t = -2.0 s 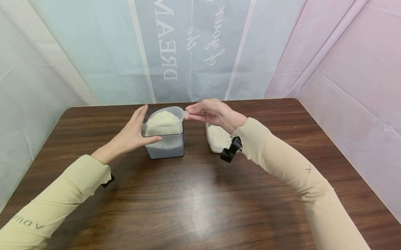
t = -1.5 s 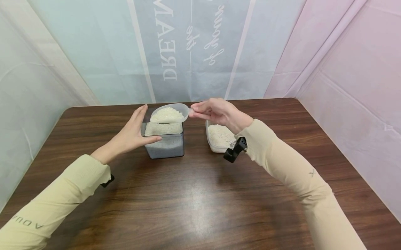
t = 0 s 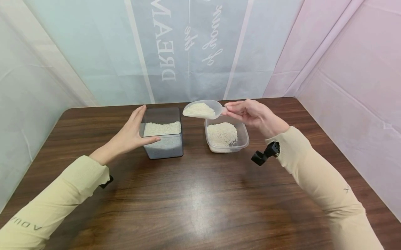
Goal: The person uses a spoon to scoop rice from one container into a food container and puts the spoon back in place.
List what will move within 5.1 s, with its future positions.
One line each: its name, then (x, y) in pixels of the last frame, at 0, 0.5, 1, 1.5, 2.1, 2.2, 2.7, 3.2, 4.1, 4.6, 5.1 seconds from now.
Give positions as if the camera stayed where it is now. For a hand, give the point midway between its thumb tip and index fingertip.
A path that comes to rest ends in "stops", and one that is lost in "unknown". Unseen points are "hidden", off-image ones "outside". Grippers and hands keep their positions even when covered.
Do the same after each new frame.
translucent plastic scoop: (205, 110) (216, 111) (225, 113) (234, 118) (241, 125) (242, 126) (243, 130) (245, 132) (249, 129) (243, 123) (232, 118)
right hand: (230, 107) (241, 108) (251, 112) (260, 116) (266, 124) (268, 126) (269, 130) (270, 130) (273, 126) (266, 121) (255, 115)

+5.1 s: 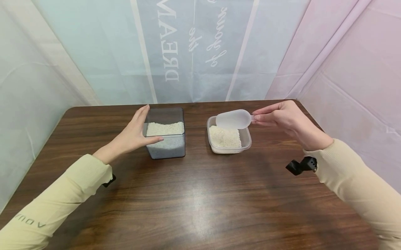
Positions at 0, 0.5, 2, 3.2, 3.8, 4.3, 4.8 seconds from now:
translucent plastic scoop: (236, 119) (225, 114) (191, 111) (175, 120) (174, 125) (170, 128) (166, 129)
right hand: (259, 117) (248, 110) (208, 104) (185, 111) (181, 117) (176, 124) (172, 126)

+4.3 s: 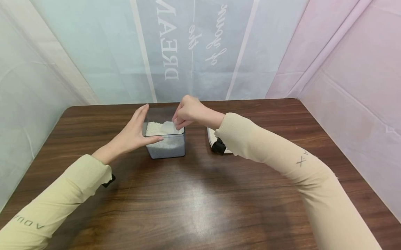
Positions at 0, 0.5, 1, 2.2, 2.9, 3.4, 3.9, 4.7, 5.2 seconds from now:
translucent plastic scoop: (169, 127) (165, 128) (165, 127) (163, 127) (166, 123) (169, 118) (176, 117) (194, 111) (205, 108)
right hand: (176, 123) (172, 125) (170, 124) (178, 119) (185, 116) (192, 113) (201, 112) (220, 108) (231, 107)

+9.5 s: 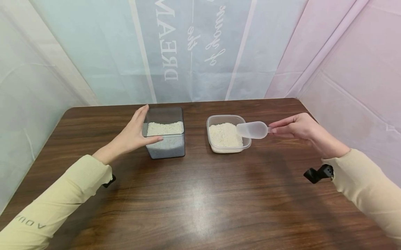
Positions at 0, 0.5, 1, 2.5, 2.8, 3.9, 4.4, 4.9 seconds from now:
translucent plastic scoop: hidden (248, 123) (237, 118) (198, 114) (190, 115) (173, 115) (170, 116) (167, 120)

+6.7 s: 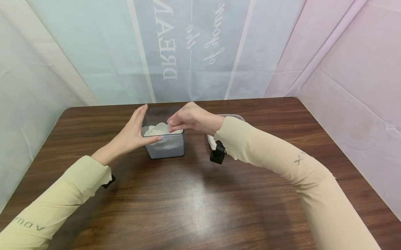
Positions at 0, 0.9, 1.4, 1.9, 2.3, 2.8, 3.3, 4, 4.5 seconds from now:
translucent plastic scoop: (160, 128) (163, 124) (167, 120) (170, 116) (178, 114) (188, 111) (196, 106) (213, 108) (223, 111)
right hand: (169, 123) (182, 116) (188, 113) (194, 110) (203, 108) (213, 107) (222, 104) (238, 107) (247, 110)

